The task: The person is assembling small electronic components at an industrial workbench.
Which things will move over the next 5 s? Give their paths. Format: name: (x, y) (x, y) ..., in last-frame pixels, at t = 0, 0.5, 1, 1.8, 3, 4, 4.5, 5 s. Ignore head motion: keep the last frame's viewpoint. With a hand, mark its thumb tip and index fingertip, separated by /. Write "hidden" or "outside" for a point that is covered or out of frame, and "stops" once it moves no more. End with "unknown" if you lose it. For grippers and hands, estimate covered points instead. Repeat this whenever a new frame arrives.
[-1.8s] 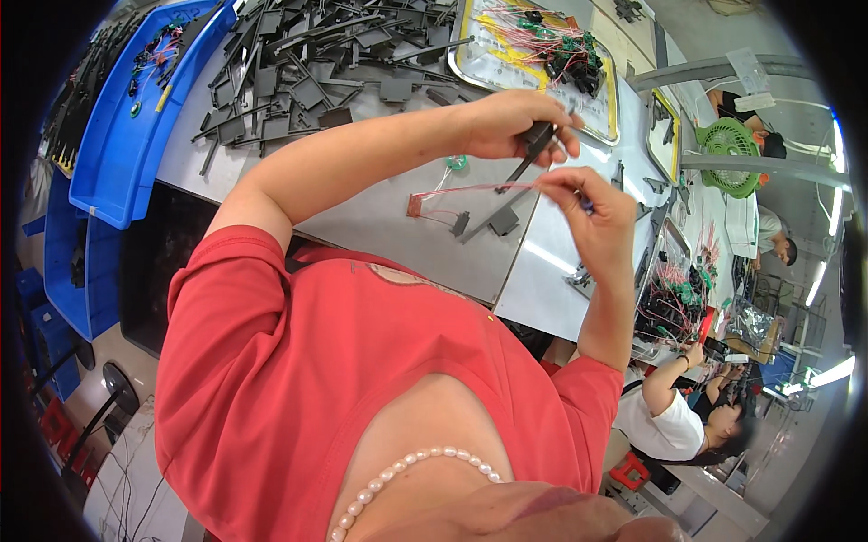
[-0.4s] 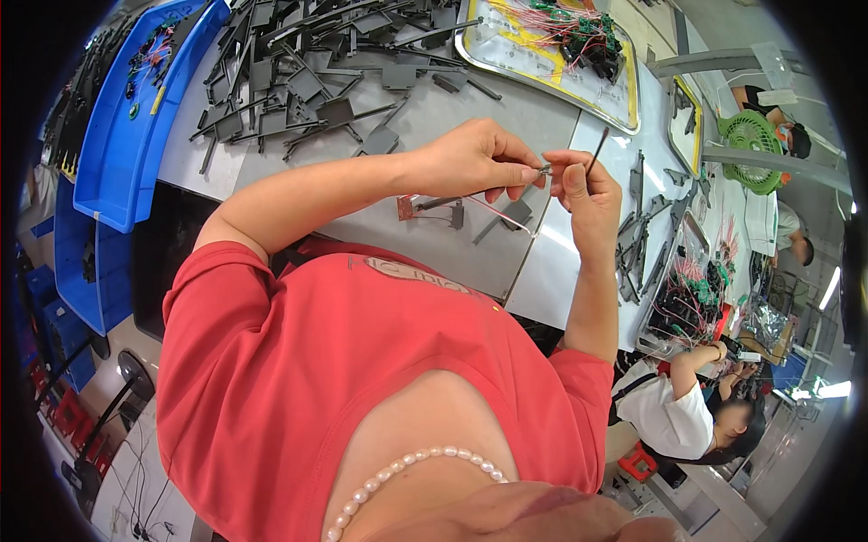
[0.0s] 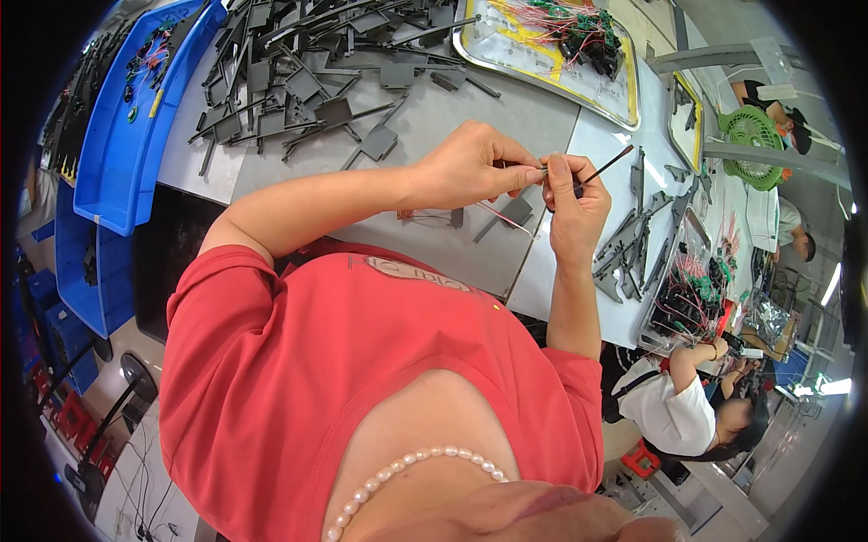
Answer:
blue-handled screwdriver: (597, 173) (596, 177) (584, 173) (576, 170) (518, 194) (509, 178) (524, 176) (497, 156)
black plastic rod with square tab: (513, 167) (503, 160) (501, 166) (500, 137) (480, 131) (472, 134) (473, 100) (479, 80)
red and white wire harness with green speaker: (475, 207) (472, 202) (476, 204) (494, 182) (485, 171) (482, 173) (457, 157) (462, 137)
left hand: (536, 178)/(530, 186) (520, 170)/(519, 174) (516, 176)/(524, 171) (510, 157)/(500, 160) (497, 142)/(501, 139) (488, 142)/(493, 129) (481, 107)/(495, 99) (484, 76)/(504, 64)
right hand: (552, 158)/(542, 162) (547, 169)/(538, 155) (541, 172)/(535, 160) (533, 156)/(524, 156) (520, 197)/(508, 155) (513, 191)/(501, 145) (521, 183)/(503, 153) (466, 157)/(463, 142)

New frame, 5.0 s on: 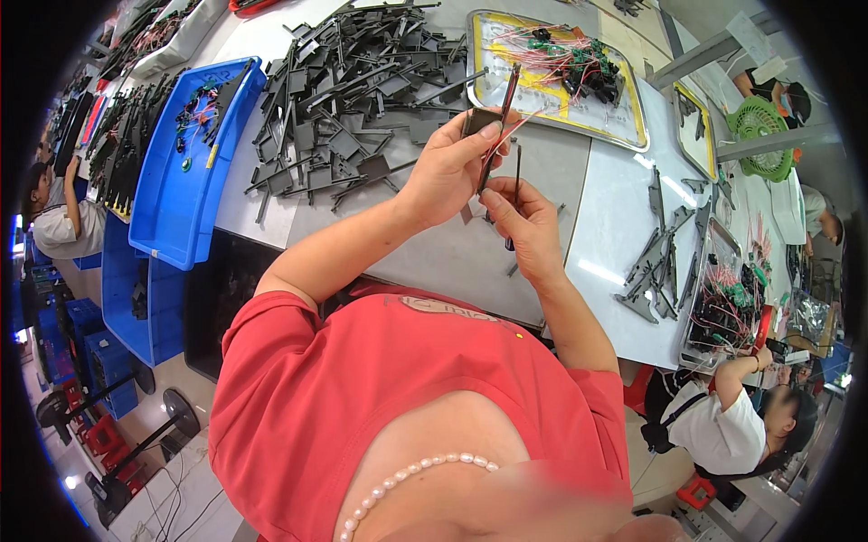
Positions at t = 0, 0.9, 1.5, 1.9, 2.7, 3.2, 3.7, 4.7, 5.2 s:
blue-handled screwdriver: (517, 192) (527, 200) (577, 180) (581, 181) (629, 166) (478, 278) (618, 176) (601, 191) (562, 198)
black plastic rod with square tab: (491, 127) (484, 147) (515, 174) (488, 172) (533, 182) (589, 137) (524, 199) (524, 190) (513, 180)
red and white wire harness with green speaker: (483, 179) (476, 191) (482, 194) (486, 209) (531, 226) (503, 210) (514, 216) stops
left hand: (493, 124)/(509, 110) (480, 129)/(491, 125) (498, 168)/(504, 150) (494, 181)/(496, 173) (556, 151)/(574, 159) (572, 136)/(593, 121) (554, 166)/(576, 184) (540, 192)/(545, 190) (531, 181)/(539, 172)
right hand: (489, 197)/(487, 184) (497, 207)/(495, 199) (536, 195)/(536, 184) (534, 197)/(532, 182) (578, 146)/(586, 142) (462, 262)/(451, 251) (567, 159)/(580, 155) (553, 183)/(556, 179) (561, 204)/(555, 163)

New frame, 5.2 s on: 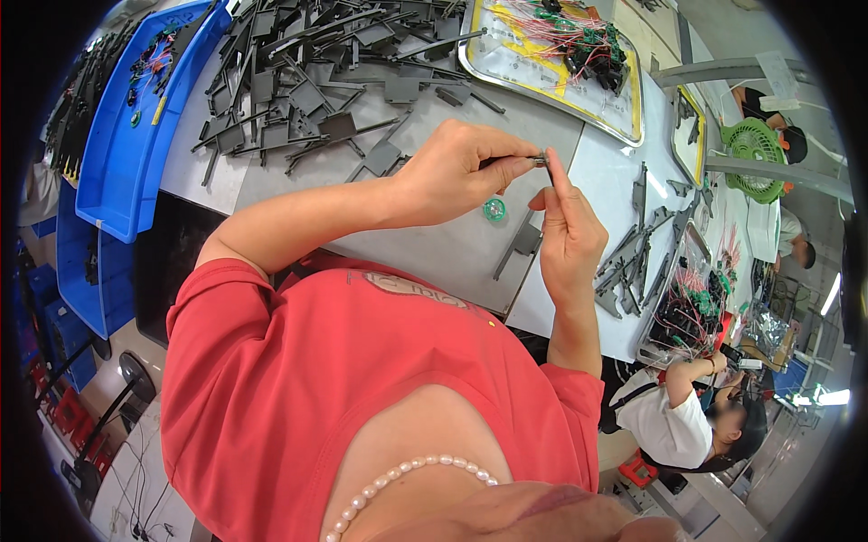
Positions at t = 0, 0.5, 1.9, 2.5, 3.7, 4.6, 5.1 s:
blue-handled screwdriver: (553, 190) (583, 169) (564, 184) (564, 182) (522, 210) stops
black plastic rod with square tab: (502, 163) (518, 175) (521, 182) (515, 189) (508, 178) stops
red and white wire harness with green speaker: (494, 209) (498, 211) (475, 232) (473, 234) (461, 237) stops
left hand: (523, 167)/(532, 157) (529, 186)/(529, 175) (505, 195)/(527, 193) (512, 185)/(523, 184) (494, 178)/(509, 165) (483, 188)/(499, 171) (476, 191)/(505, 166)
right hand: (550, 195)/(552, 151) (553, 164)/(547, 161) (538, 178)/(532, 159) (536, 177)/(534, 165) (523, 220)/(519, 182) stops

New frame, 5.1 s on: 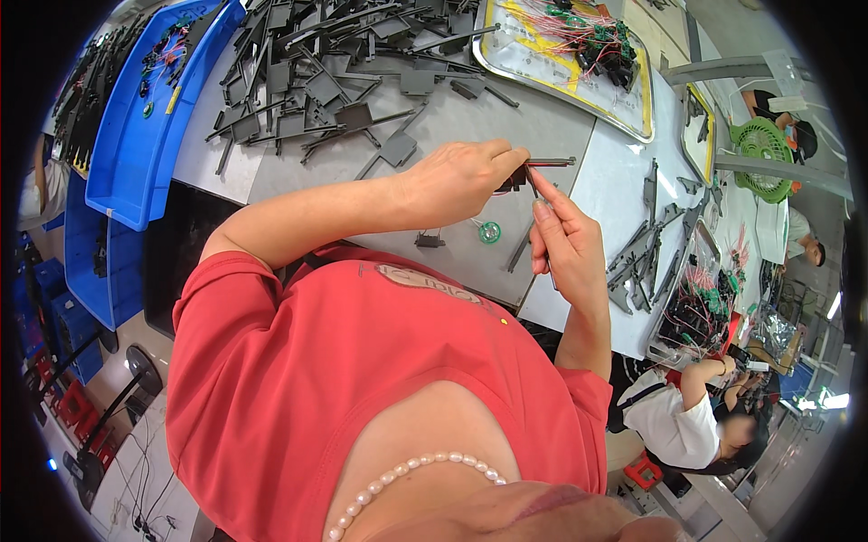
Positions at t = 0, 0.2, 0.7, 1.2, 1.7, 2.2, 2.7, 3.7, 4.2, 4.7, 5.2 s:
blue-handled screwdriver: (538, 202) (540, 199) (544, 192) (543, 191) (550, 182) hidden hidden (573, 181) (604, 200) (605, 205) (598, 206)
black plastic rod with square tab: (518, 172) (517, 171) (515, 172) (513, 172) (505, 168) (497, 180) (492, 186) (500, 182) (543, 131) (557, 124) (575, 130)
red and white wire harness with green speaker: (469, 225) (468, 225) (468, 224) (466, 222) (461, 219) (455, 224) (453, 226) (460, 219) (497, 171) (507, 159) (528, 176)
left hand: (490, 181)/(519, 157) (490, 180)/(518, 155) (489, 179)/(514, 162) (489, 179)/(511, 162) (488, 165)/(508, 160) (482, 177)/(494, 174) (471, 189)/(482, 183) (503, 178)/(510, 176) (525, 146)/(518, 132) (526, 149)/(524, 146) (594, 147)/(590, 143)
right hand: (542, 207)/(528, 176) (544, 204)/(529, 175) (550, 203)/(533, 177) (550, 200)/(531, 176) (552, 201)/(539, 179) (553, 208)/(523, 170) (543, 201)/(515, 174) (554, 173)/(549, 165) (598, 170)/(592, 159) (605, 176)/(597, 164) (603, 181)/(607, 163)

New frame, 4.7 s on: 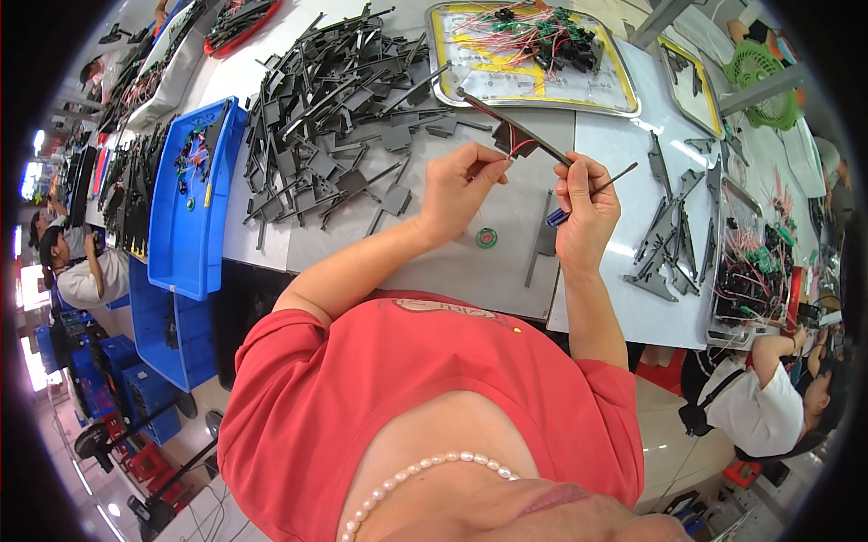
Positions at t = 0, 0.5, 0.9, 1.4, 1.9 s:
blue-handled screwdriver: (591, 194) (583, 197) (543, 193) (622, 190) (694, 192)
black plastic rod with square tab: (517, 134) (524, 133) (497, 131) (471, 158) (488, 173)
red and white wire harness with green speaker: (488, 183) (496, 192) (501, 207) (472, 218) (481, 226)
black angular plastic cover piece: (658, 163) (658, 163) (658, 163) (658, 163) (651, 131)
left hand: (502, 167)/(500, 166) (544, 141)/(548, 139) (497, 120)/(521, 125) (479, 155)/(495, 163) (513, 193)/(507, 175)
right hand: (579, 165)/(571, 156) (574, 170)/(580, 152) (507, 179)/(505, 179) (670, 150)/(676, 158) (700, 146)/(696, 131)

